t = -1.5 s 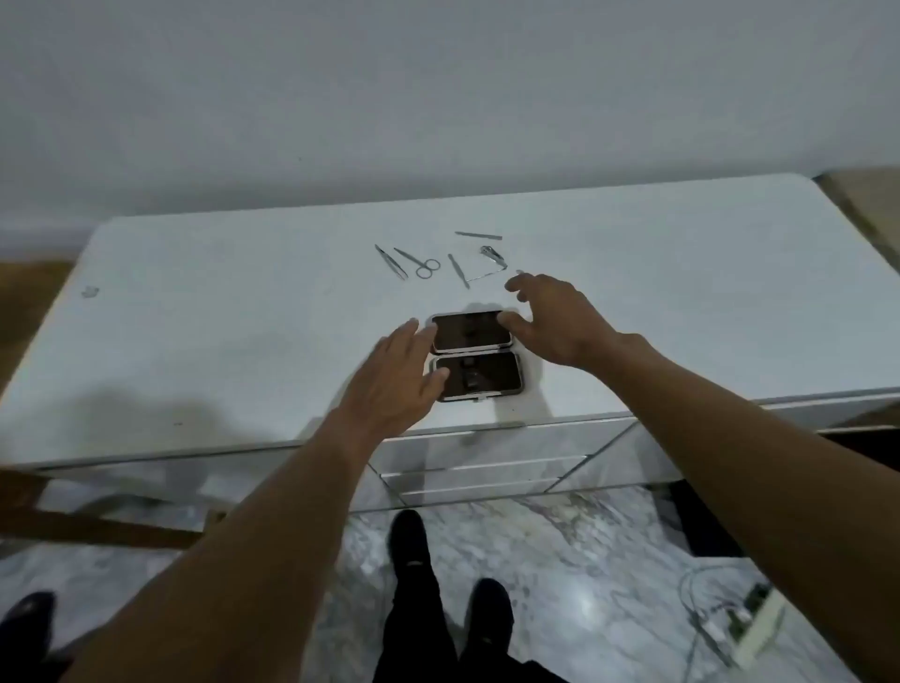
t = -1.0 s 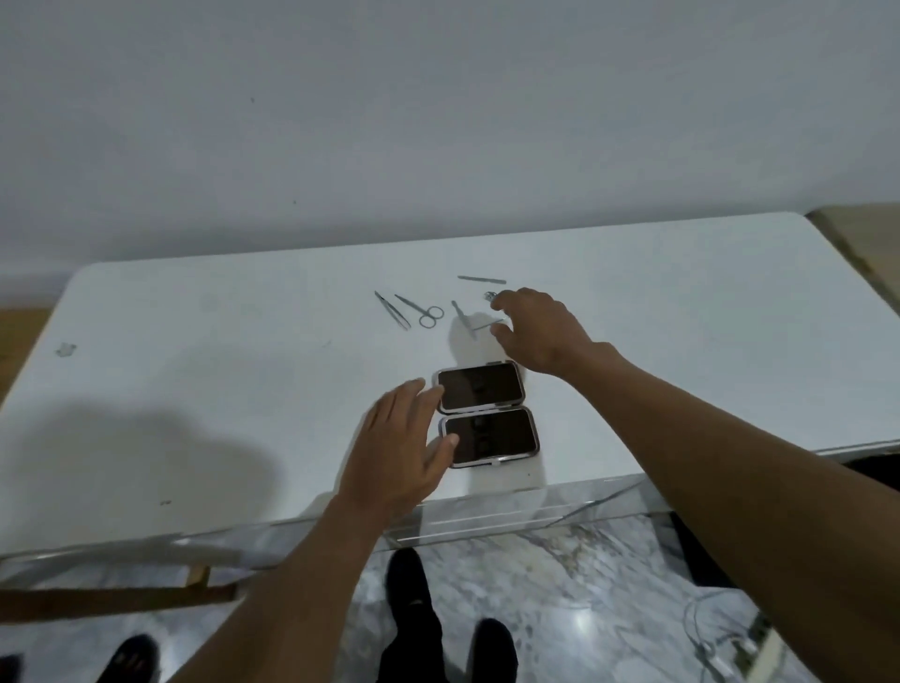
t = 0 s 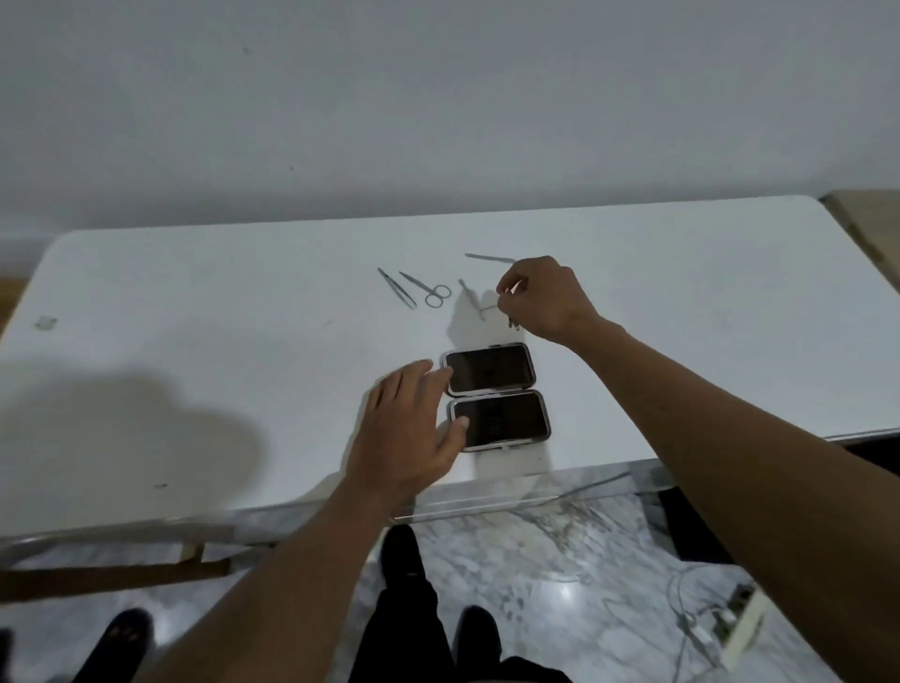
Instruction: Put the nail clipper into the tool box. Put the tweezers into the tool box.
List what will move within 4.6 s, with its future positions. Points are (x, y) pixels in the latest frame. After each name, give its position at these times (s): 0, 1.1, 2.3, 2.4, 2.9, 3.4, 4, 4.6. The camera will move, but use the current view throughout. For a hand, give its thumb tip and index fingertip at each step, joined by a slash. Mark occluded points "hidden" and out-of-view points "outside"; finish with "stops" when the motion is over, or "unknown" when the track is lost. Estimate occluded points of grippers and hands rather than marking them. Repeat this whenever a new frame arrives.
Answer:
silver slanted nail clipper: (515, 292) (517, 416) (490, 427) stops
silver straight nail clipper: (515, 323) (515, 323) (515, 323) (515, 323) (549, 312) (544, 343) (521, 410) (516, 405)
right hand: (507, 296)/(500, 293) (536, 411)/(524, 413) (514, 424)/(506, 418) (511, 430)/(506, 418) (573, 318)/(568, 326) (566, 342)/(545, 338) (532, 398)/(526, 391) (518, 409)/(519, 396)

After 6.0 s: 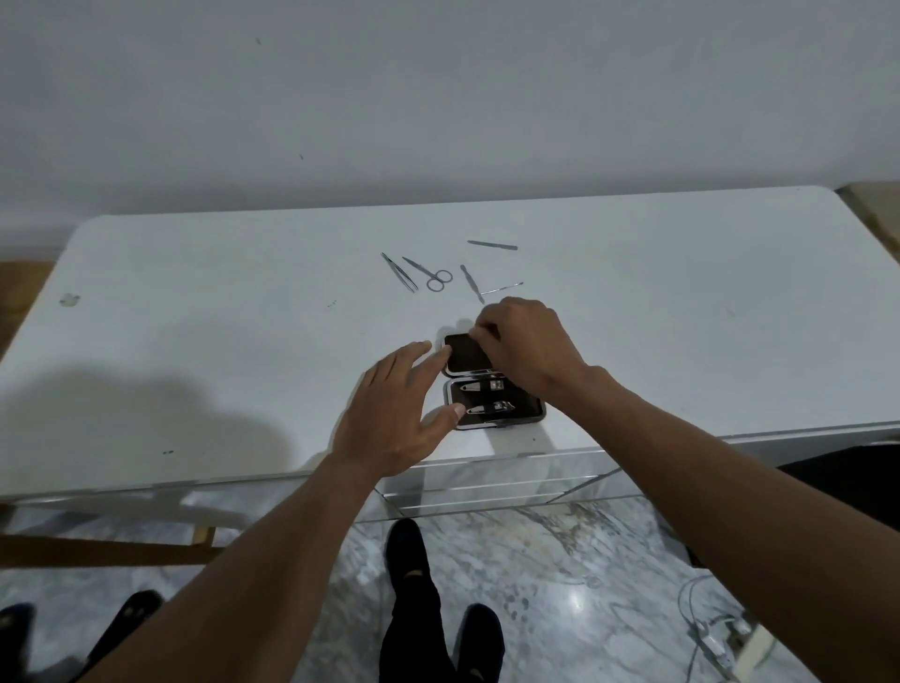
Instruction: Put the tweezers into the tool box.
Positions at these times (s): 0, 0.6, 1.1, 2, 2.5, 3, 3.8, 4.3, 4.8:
small metal scissors: (430, 275) (430, 275) (419, 274) (506, 350) (533, 387) (510, 389) (498, 397) (493, 398) (502, 399)
right hand: (475, 323)/(482, 332) (444, 262)/(434, 260) (422, 280)/(431, 261) (518, 351)/(518, 340) (549, 382)/(559, 377) (528, 378)/(521, 384) (516, 387)/(516, 393) (513, 372)/(512, 383) (410, 277)/(420, 280)

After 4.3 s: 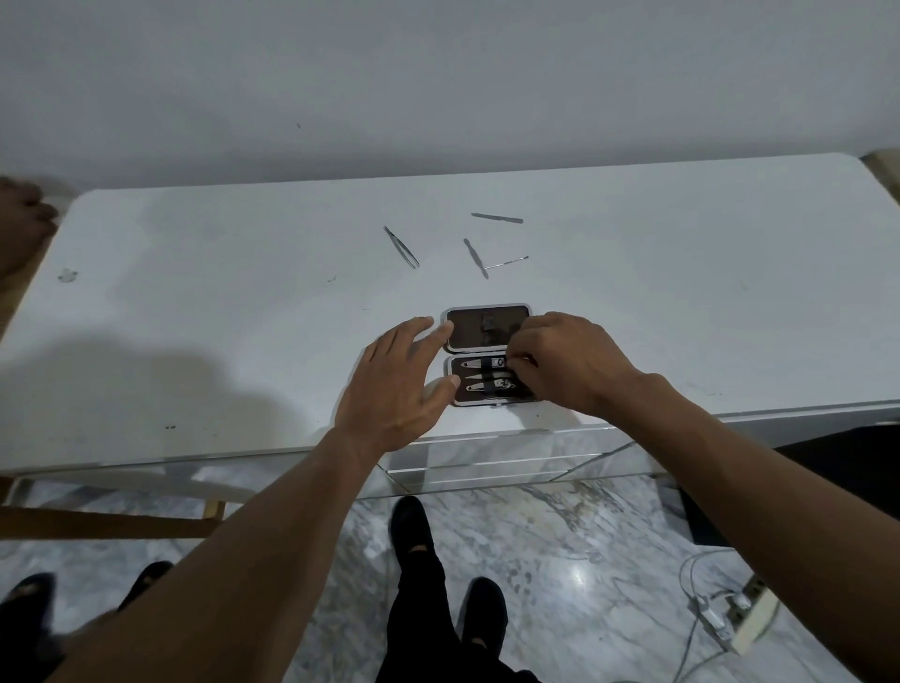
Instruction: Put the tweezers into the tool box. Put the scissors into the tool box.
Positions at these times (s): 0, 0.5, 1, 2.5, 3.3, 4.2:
metal tweezers: (401, 246) (399, 242) (415, 250) (515, 322) (486, 327) (486, 326)
right hand: (516, 348)/(515, 359) (412, 250)/(421, 254) (433, 258)/(436, 248) (552, 313)/(531, 315) (511, 322)/(499, 327) (500, 301)/(500, 309)

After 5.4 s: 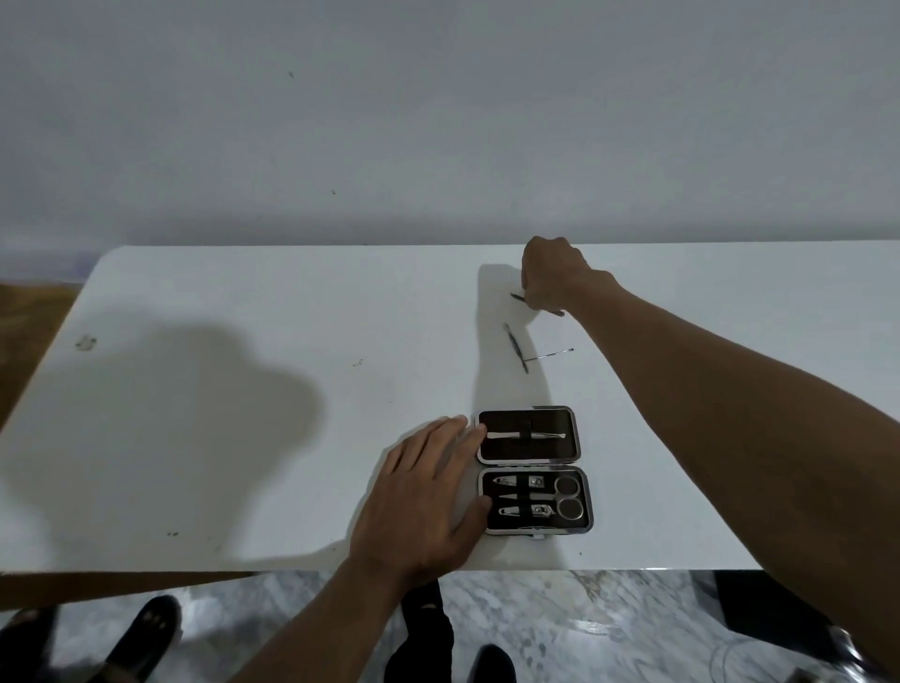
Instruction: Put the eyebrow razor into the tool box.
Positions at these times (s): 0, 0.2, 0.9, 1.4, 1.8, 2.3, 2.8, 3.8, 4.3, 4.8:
flat metal nail file: (537, 304) (538, 308) (541, 314) (537, 317) (541, 331) (600, 377) (565, 459) (561, 455) (564, 456) (559, 451)
right hand: (543, 299)/(533, 283) (548, 292)/(542, 278) (539, 291)/(538, 286) (539, 300)/(532, 289) (529, 317)/(532, 304) (570, 395)/(577, 387) (585, 450)/(581, 450) (612, 445)/(588, 444) (616, 449)/(585, 444) (604, 443)/(581, 444)

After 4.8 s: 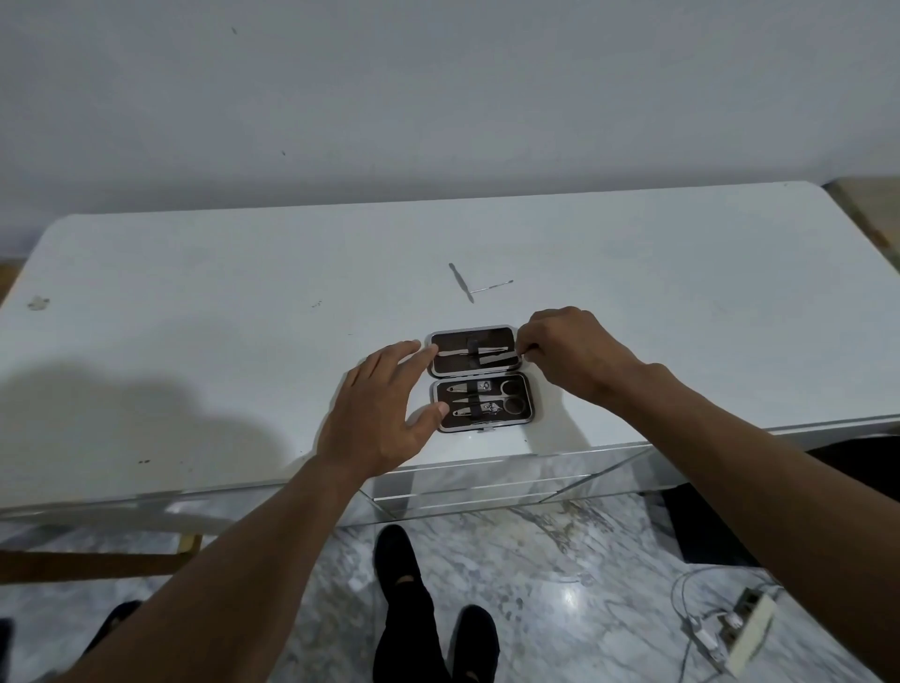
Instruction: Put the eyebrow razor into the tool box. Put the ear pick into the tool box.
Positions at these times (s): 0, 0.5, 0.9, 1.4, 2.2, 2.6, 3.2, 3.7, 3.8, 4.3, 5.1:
flat metal nail file: (502, 356) (495, 357) (487, 358) (469, 361) stops
thin metal ear pick: (494, 286) (494, 286) (494, 286) (494, 286) (494, 286) (494, 286) (496, 292) (496, 292) (497, 292) (522, 283) (492, 331)
right hand: (540, 346)/(521, 352) (536, 355)/(510, 354) (535, 347)/(507, 349) (509, 345)/(486, 350) (514, 332)/(503, 335) (519, 290)/(507, 292) (526, 297)/(529, 289) (521, 307)/(523, 294) (522, 304)/(523, 294) (524, 306)/(516, 295) (529, 323)/(514, 327)

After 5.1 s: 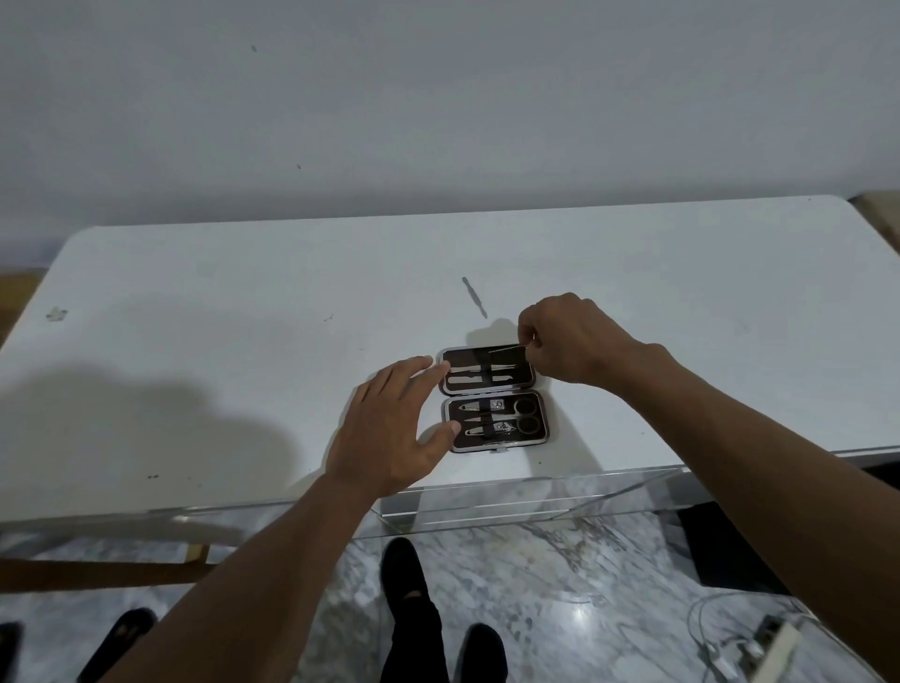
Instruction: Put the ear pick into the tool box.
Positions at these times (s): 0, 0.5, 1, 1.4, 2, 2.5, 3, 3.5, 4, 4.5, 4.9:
thin metal ear pick: (506, 348) (505, 353) (485, 357) (483, 356) (501, 352) (515, 357) (505, 358) (481, 358) stops
slim metal eyebrow razor: (474, 297) (474, 297) (474, 297) (474, 297) (474, 297) (474, 297) (474, 297) (474, 297) (474, 297) (474, 296) (503, 296)
right hand: (544, 341)/(528, 344) (542, 346)/(523, 347) (524, 349)/(507, 354) (510, 347)/(509, 350) (527, 336)/(527, 341) (555, 344)/(557, 347) (530, 346)/(532, 349) (504, 349)/(503, 353) (506, 303)/(504, 302) (495, 297)/(495, 294) (518, 316)/(515, 316)

